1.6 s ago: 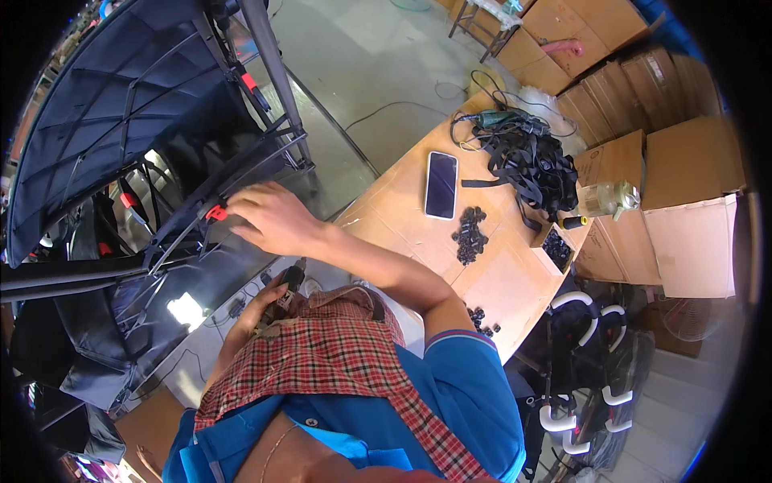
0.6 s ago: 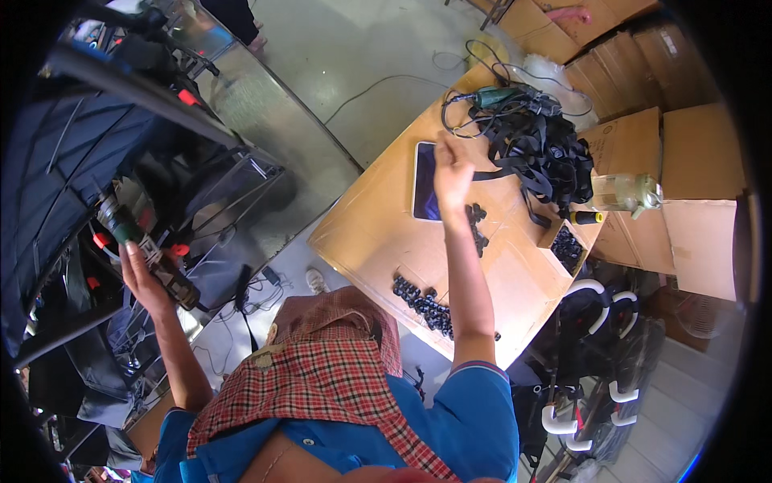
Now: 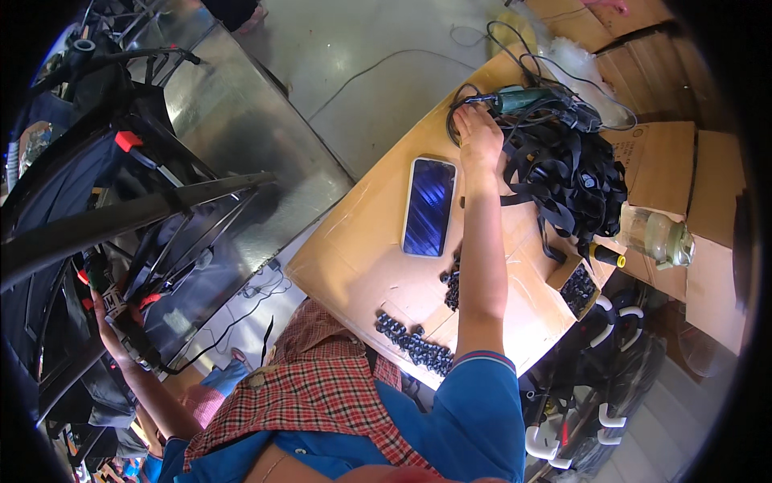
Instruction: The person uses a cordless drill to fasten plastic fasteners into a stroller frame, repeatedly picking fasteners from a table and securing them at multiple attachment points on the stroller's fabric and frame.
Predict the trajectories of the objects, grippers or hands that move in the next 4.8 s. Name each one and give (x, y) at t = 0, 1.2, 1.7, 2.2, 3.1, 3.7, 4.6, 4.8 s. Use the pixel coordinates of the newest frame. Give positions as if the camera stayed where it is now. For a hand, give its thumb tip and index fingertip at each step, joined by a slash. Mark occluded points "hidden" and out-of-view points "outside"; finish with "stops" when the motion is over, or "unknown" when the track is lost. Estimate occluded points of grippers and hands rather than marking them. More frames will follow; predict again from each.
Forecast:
left hand: (97, 293)/(114, 281) (91, 301)/(109, 278) (92, 299)/(104, 274) (93, 298)/(106, 272) (94, 293)/(109, 268) (95, 291)/(109, 266) (99, 298)/(106, 265) (99, 297)/(113, 267)
right hand: (470, 107)/(472, 101) (478, 111)/(474, 111) (475, 119)/(467, 116) (463, 126)/(464, 123) (466, 126)/(460, 122) (468, 125)/(463, 124) (478, 128)/(476, 122) (510, 105)/(522, 106)

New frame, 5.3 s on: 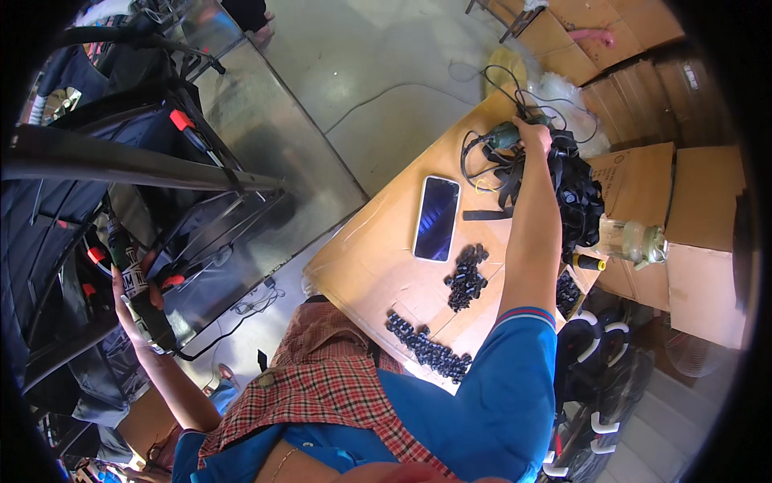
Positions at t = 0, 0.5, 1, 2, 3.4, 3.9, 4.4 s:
plain green corded electric screwdriver: (511, 133) (513, 156) (507, 209) (546, 310) (525, 315) (527, 308) (530, 311)
left hand: (111, 275)/(131, 249) (113, 274)/(129, 249) (114, 267)/(134, 244) (114, 254)/(133, 231) (113, 251)/(131, 226) (113, 252)/(131, 227) (108, 255)/(133, 227)
right hand: (515, 119)/(528, 135) (526, 148)/(507, 143) (535, 226)/(489, 197) (543, 323)/(531, 259) (534, 298)/(534, 262) (548, 286)/(537, 259) (561, 291)/(545, 268)

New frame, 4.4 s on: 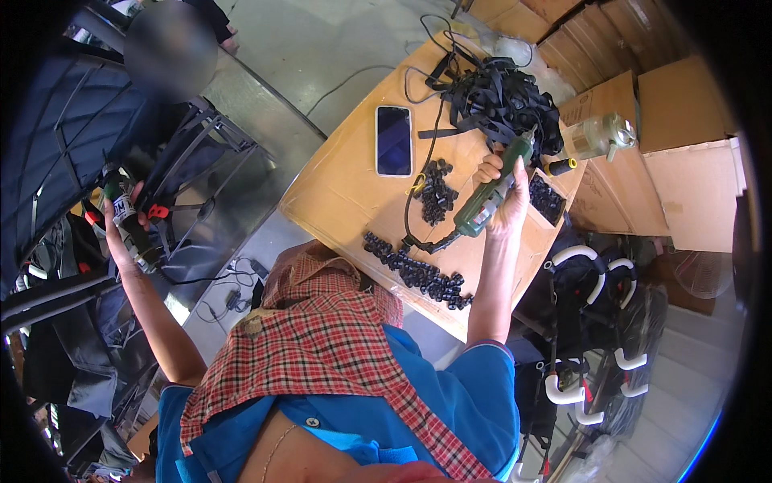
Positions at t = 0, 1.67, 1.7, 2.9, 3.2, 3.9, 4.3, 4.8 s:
green electric drill with white label: (128, 219) (265, 265) (264, 266) (317, 262) (325, 268) (342, 272) (342, 273) (334, 270)
plain green corded electric screwdriver: (496, 185) (506, 78) (502, 80) (479, 103) stops
left hand: (105, 201)/(128, 180) (266, 248)/(271, 252) (266, 248)/(271, 252) (317, 269)/(333, 253) (327, 279)/(343, 251) (349, 306)/(360, 242) (350, 306)/(358, 238) (340, 299)/(349, 234)
right hand: (522, 163)/(499, 146) (502, 76)/(491, 58) (495, 79)/(486, 63) (450, 212)/(451, 206) (446, 207)/(447, 207) (418, 207)/(411, 213) (415, 211)/(406, 218) (462, 191)/(458, 181)

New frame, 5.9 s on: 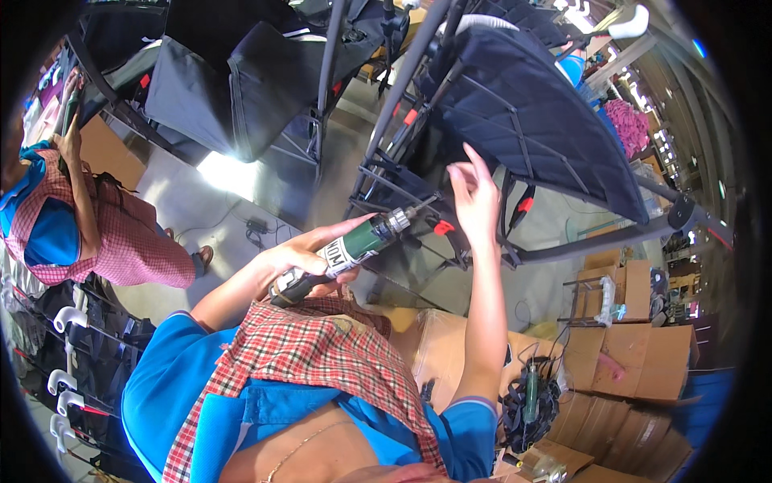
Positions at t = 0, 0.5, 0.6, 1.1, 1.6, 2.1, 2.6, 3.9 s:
green electric drill with white label: (341, 252) (307, 225) (318, 218) (377, 194) (400, 166) (402, 163) (408, 162) (424, 308)
small black plastic fastener: (438, 194) (389, 166) (402, 160) (444, 135) (431, 110) (431, 109) (430, 110) hidden
left hand: (325, 271)/(381, 220) (289, 235)/(345, 195) (302, 224)/(357, 192) (376, 207)/(402, 168) (427, 169)/(405, 139) (428, 168)/(403, 137) (426, 174)/(406, 136) (422, 308)/(442, 308)
right hand: (454, 168)/(465, 146) (423, 123)/(438, 106) (421, 119)/(436, 101) (419, 106)/(426, 123) (429, 116)/(429, 114) (432, 114)/(430, 116) (430, 115)/(430, 117) (425, 325)/(442, 316)

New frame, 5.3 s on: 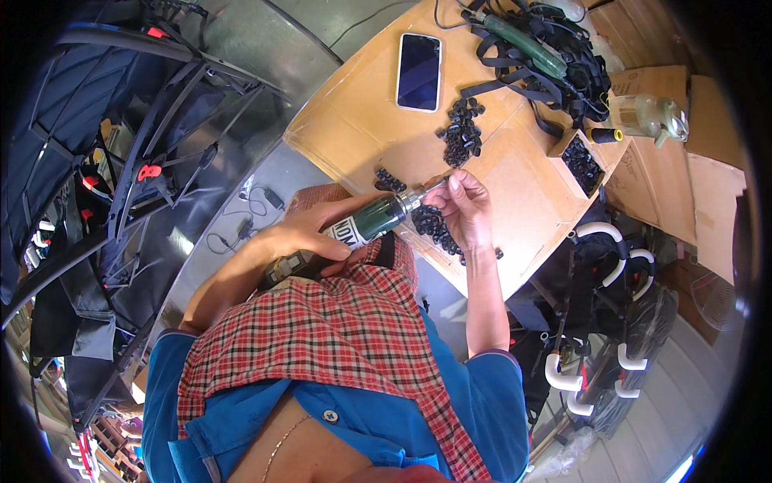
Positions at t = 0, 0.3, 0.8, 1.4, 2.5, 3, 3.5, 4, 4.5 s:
green electric drill with white label: (353, 227) (342, 222) (284, 218) (171, 245) (126, 227) (120, 173) (144, 115) (146, 111) (150, 108)
small black plastic fastener: hidden (481, 153) (394, 104) (212, 109) (100, 133) (100, 83) (121, 53) (120, 54) (147, 37)
left hand: (353, 259)/(391, 201) (332, 250)/(373, 192) (277, 251)/(319, 170) (159, 280)/(194, 183) (114, 259)/(131, 176) (100, 189)/(130, 122) (143, 108)/(145, 87) (147, 101)/(144, 83) (155, 96)/(142, 82)
right hand: (454, 178)/(441, 174) (481, 154)/(484, 148) (398, 113)/(398, 94) (222, 119)/(207, 103) (179, 12)/(167, 20) (162, 33)/(167, 20) (163, 33)/(161, 24) (179, 28)/(161, 22) (172, 24)/(168, 17)

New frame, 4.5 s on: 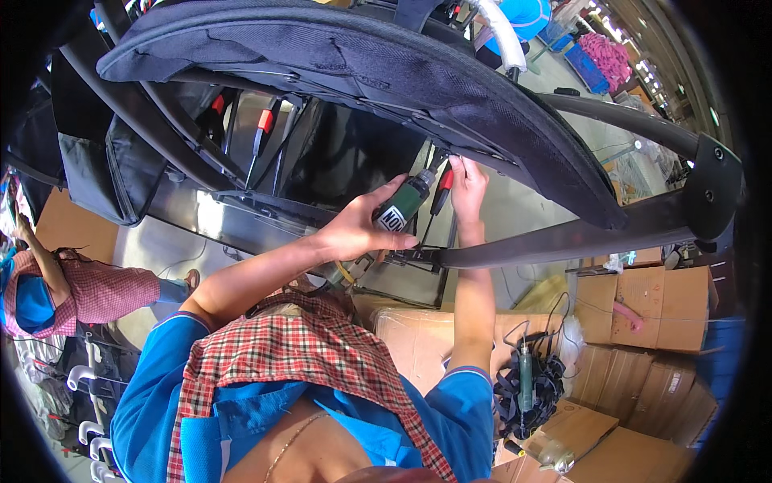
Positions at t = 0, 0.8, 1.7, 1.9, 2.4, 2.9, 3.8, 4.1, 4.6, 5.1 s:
green electric drill with white label: (391, 217) (393, 216) (392, 220) (392, 220) (389, 219) (387, 242) (387, 244) (388, 240) (388, 240) (391, 228)
small black plastic fastener: (446, 155) (446, 154) (446, 155) (448, 157) (450, 156) (463, 175) (464, 174) (459, 168) (460, 170) (445, 158)
left hand: (415, 242)/(405, 178) (414, 246)/(403, 182) (412, 248)/(407, 183) (412, 249)/(405, 186) (408, 246)/(404, 187) (402, 275)/(406, 190) (400, 279)/(406, 194) (402, 272)/(403, 192) (403, 273)/(402, 193) (417, 255)/(401, 189)
right hand: (452, 158)/(456, 148) (454, 158)/(456, 156) (449, 164)/(452, 159) (452, 167)/(455, 162) (449, 168)/(450, 165) (464, 179)/(468, 173) (455, 166)/(462, 153) (447, 157)/(454, 146) (458, 161)/(460, 143) (440, 153)/(450, 142)

